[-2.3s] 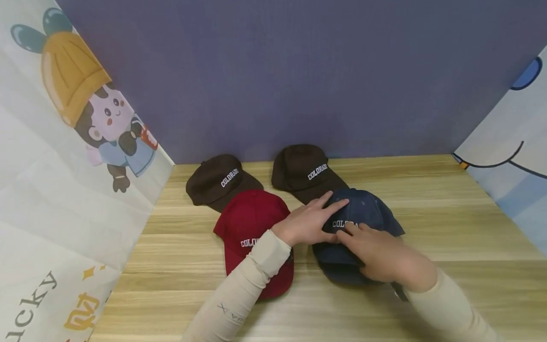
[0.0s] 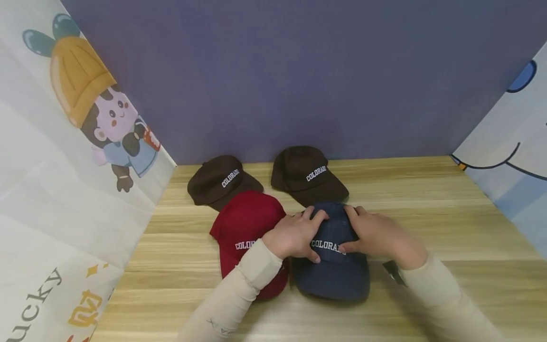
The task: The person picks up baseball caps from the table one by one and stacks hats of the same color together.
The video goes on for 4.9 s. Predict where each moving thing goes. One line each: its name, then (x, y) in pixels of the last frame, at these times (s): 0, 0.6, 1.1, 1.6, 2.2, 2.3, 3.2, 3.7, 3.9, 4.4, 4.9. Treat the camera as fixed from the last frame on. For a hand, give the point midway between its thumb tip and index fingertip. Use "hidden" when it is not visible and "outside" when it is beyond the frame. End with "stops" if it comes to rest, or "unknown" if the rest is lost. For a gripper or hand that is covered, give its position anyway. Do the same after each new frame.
navy blue baseball cap: (330, 249) (316, 244) (316, 244) (316, 245) (314, 241) (314, 240) (309, 238) stops
brown baseball cap: (306, 174) (306, 174) (303, 172) (308, 173) (351, 178) (355, 180) (381, 223) (386, 233) stops
left hand: (327, 239) (314, 231) (315, 231) (315, 232) (313, 228) (312, 227) stops
right hand: (344, 229) (331, 204) (337, 196) (351, 182) (385, 196) (387, 199) (407, 259) (411, 269) (412, 271) (410, 270) (407, 220)

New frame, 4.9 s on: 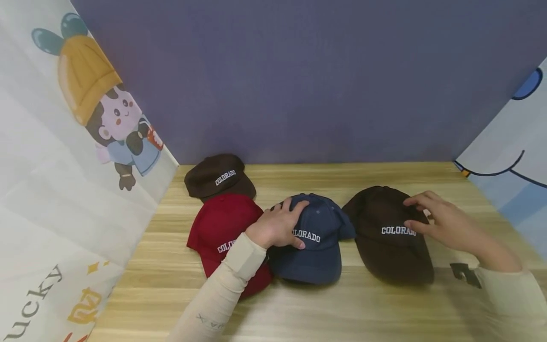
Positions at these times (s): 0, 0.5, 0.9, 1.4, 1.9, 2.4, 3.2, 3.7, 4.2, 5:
brown baseball cap: (219, 178) (219, 178) (219, 178) (219, 178) (219, 178) (221, 177) (220, 178) (221, 178) (222, 177) (223, 159)
left hand: (311, 224) (310, 224) (310, 224) (297, 209) (232, 178) (197, 173) (193, 177) (193, 182) (196, 170) (211, 138)
right hand: (410, 218) (404, 206) (406, 206) (407, 206) (407, 206) (407, 206) (405, 206) (404, 206) (403, 207) (404, 215)

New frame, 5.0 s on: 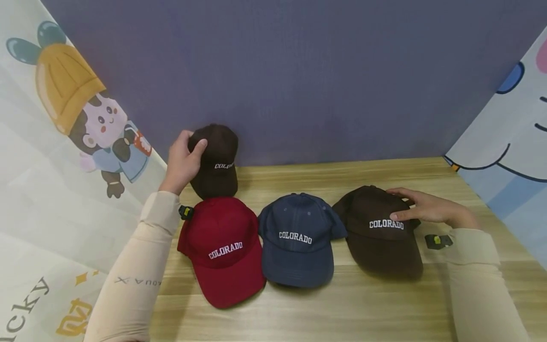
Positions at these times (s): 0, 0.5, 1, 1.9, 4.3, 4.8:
brown baseball cap: (215, 161) (230, 146) (261, 152) (296, 161) (394, 219) (396, 230)
left hand: (201, 139) (211, 120) (243, 120) (275, 126) (372, 182) (373, 192)

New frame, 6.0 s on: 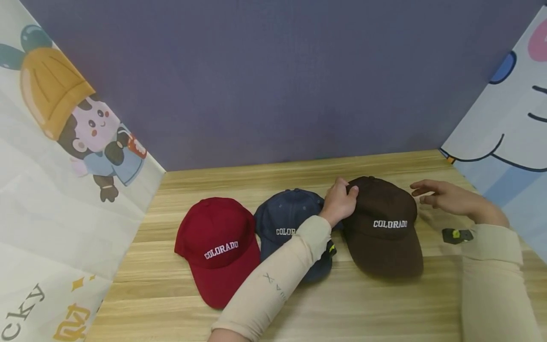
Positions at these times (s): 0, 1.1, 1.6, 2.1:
left hand: (357, 185) (303, 185) (233, 220) (231, 215)
right hand: (418, 192) (381, 194) stops

